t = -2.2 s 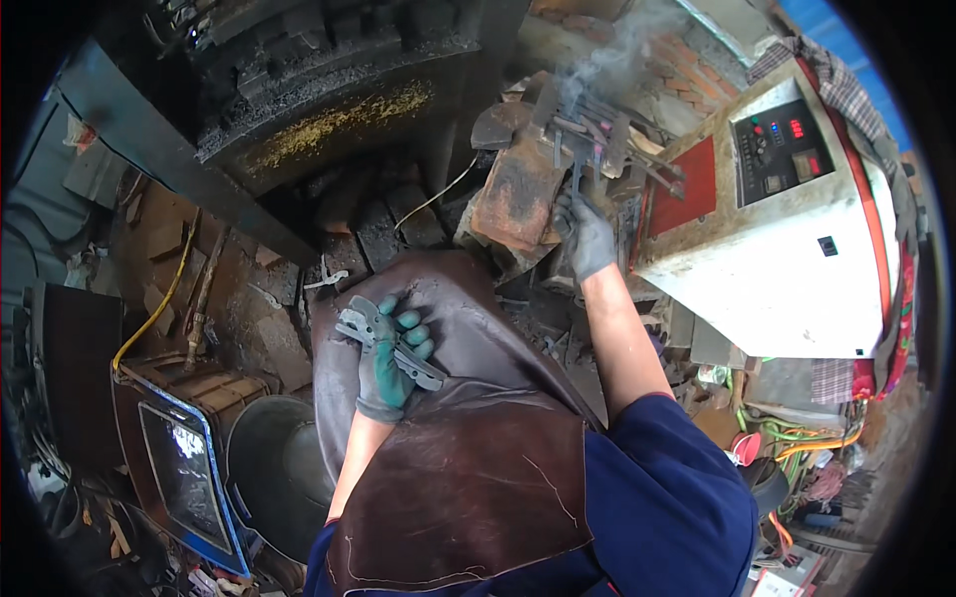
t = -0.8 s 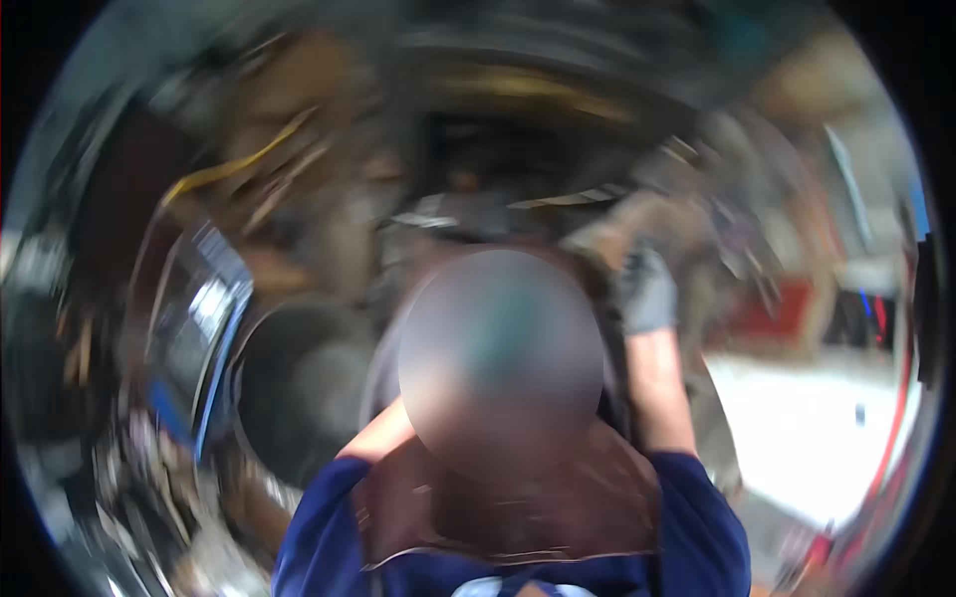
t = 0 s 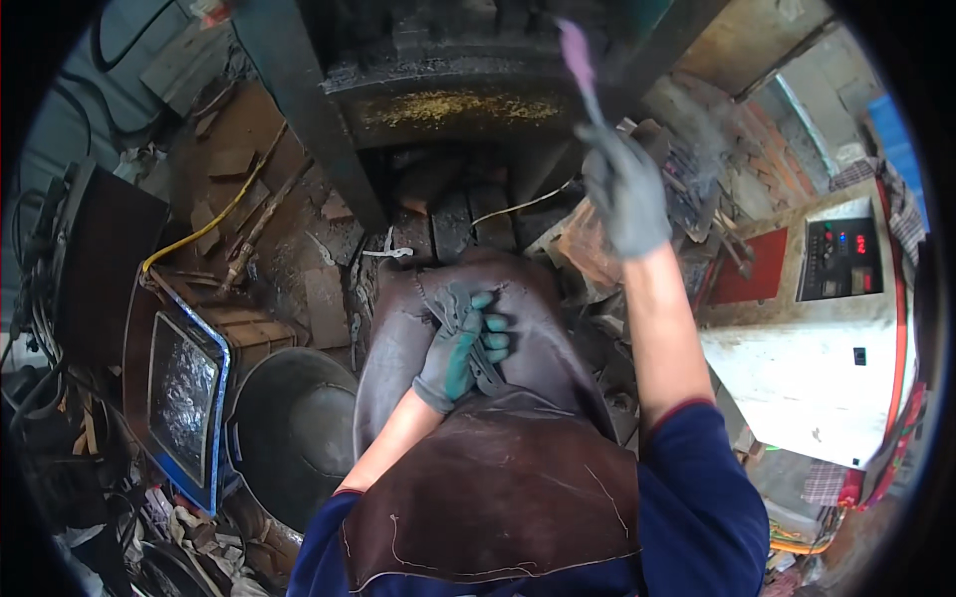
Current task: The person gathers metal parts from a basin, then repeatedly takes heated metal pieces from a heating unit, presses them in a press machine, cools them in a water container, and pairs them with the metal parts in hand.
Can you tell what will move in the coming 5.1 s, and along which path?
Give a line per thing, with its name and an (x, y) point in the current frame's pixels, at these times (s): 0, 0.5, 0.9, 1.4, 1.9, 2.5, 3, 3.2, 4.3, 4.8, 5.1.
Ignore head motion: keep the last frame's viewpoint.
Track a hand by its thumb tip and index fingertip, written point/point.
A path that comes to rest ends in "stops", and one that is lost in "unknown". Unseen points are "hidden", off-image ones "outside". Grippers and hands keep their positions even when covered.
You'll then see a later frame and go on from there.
flat metal plier blank: (583, 75) (490, 4) hidden hidden hidden (492, 45) hidden hidden hidden hidden hidden
flat metal plier blank: hidden hidden hidden hidden hidden hidden hidden hidden hidden (529, 243) (653, 218)
left hand: (474, 312)/(491, 297) (475, 314)/(492, 297) (452, 302)/(469, 277) (454, 303)/(468, 286) (458, 303)/(477, 291) (480, 303)/(506, 289) (460, 308)/(476, 294) (467, 307)/(487, 296) (463, 314)/(487, 291) (437, 303)/(463, 285) (452, 300)/(474, 288)
right hand: (606, 138)/(587, 141) (494, 13)/(483, 27) (515, 318)/(519, 315) (665, 280)/(652, 280) (659, 218)/(645, 226) (501, 108)/(480, 98) (616, 206)/(609, 201) (661, 208)/(654, 206) (555, 158)/(533, 177) (557, 310)/(547, 319) (649, 238)/(635, 237)

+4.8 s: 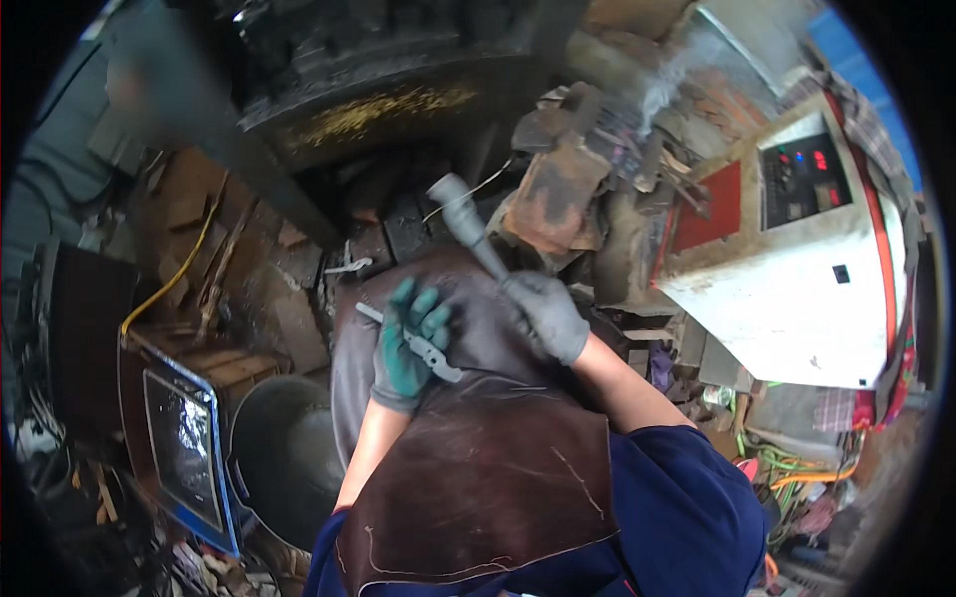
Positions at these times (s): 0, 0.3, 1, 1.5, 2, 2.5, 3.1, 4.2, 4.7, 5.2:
bunch of flat metal plier blanks: (418, 345) (422, 341) (443, 357) (438, 357) (434, 357) (443, 361) (444, 363) hidden hidden hidden
flat metal plier blank: hidden hidden hidden hidden (616, 167) (386, 12) (374, 3) hidden hidden hidden
flat metal plier blank: (469, 227) (597, 177) hidden hidden hidden hidden hidden (595, 155) (595, 155) hidden
flat metal plier blank: hidden hidden hidden hidden hidden hidden hidden (611, 195) (614, 168) hidden
left hand: (391, 304)/(413, 281) (405, 298)/(426, 282) (410, 298)/(438, 282) (408, 300)/(436, 288) (420, 302)/(436, 284) (417, 300)/(444, 283) (418, 302)/(442, 285) (416, 302)/(452, 289) (417, 306)/(451, 293) (385, 188)/(414, 178)
right hand: (509, 287)/(502, 298) (596, 198)/(582, 199) (390, 15)/(381, 26) (345, 212)/(331, 157) (616, 190)/(604, 191) (402, 36)/(391, 43) (402, 13)/(387, 40) (618, 234)/(610, 227) (635, 197)/(617, 203) (638, 207)/(619, 204)

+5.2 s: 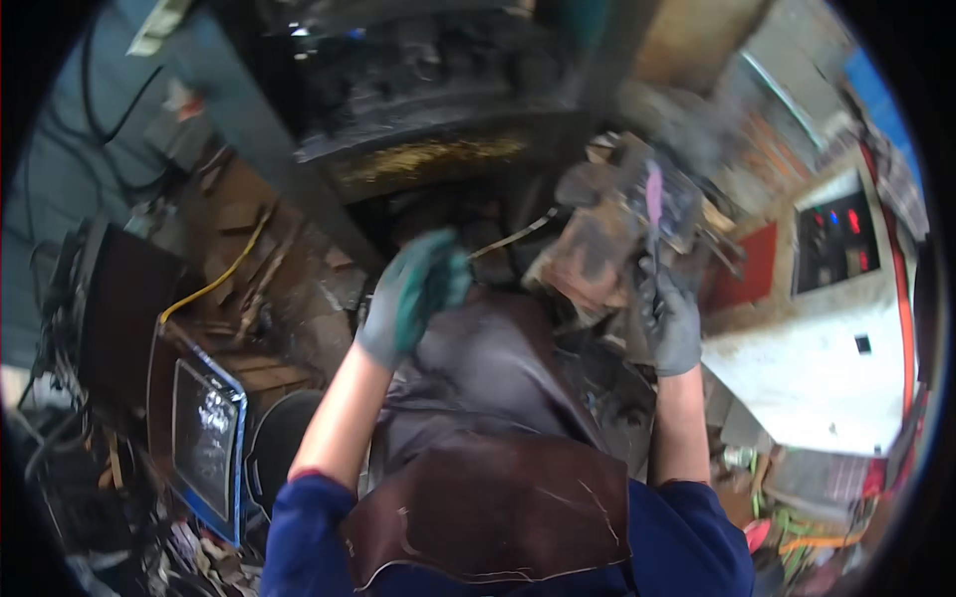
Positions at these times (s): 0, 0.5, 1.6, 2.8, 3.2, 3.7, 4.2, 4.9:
flat metal plier blank: (654, 216) (471, 75) hidden (413, 66) (180, 272) hidden hidden hidden
left hand: (413, 244)/(442, 234) (411, 75)/(436, 88) (224, 406)/(230, 395) (429, 385)/(403, 355) (434, 386)/(405, 356) (404, 398)/(381, 370) (418, 387)/(395, 354) (415, 388)/(394, 356)
right hand: (656, 267)/(638, 263) (506, 115)/(489, 122) (535, 236)/(513, 243) (420, 75)/(406, 102) (264, 284)/(264, 276) (452, 340)/(445, 342) (591, 294)/(580, 294) (589, 264)/(580, 262)

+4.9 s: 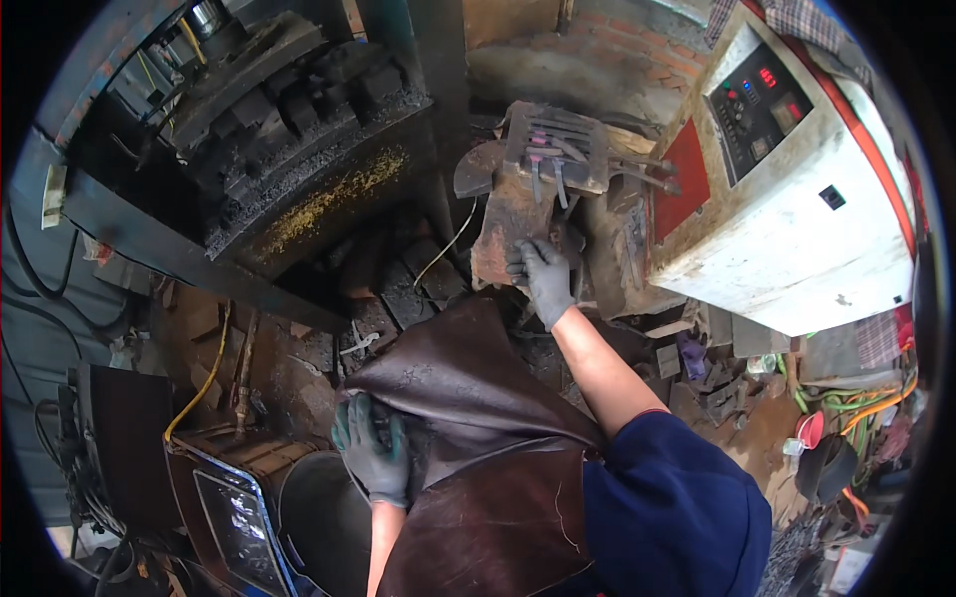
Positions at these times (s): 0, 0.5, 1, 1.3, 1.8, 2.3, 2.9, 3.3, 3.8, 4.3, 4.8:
flat metal plier blank: (536, 172) (536, 172) (541, 175) (477, 191) (265, 128) hidden hidden hidden (273, 142) (190, 261) (192, 324)
flat metal plier blank: (560, 179) (560, 179) (560, 179) hidden hidden hidden (549, 184) (556, 180) (527, 188) (262, 138) hidden
right hand: (526, 242)/(517, 244) (524, 247)/(514, 247) (544, 183)/(527, 194) (514, 240)/(499, 239) (283, 135)/(280, 147) (424, 215)/(416, 235) (582, 200)/(560, 207) (583, 190)/(557, 204) (561, 230)/(544, 238) (295, 147)/(293, 159) (330, 155)/(331, 191)

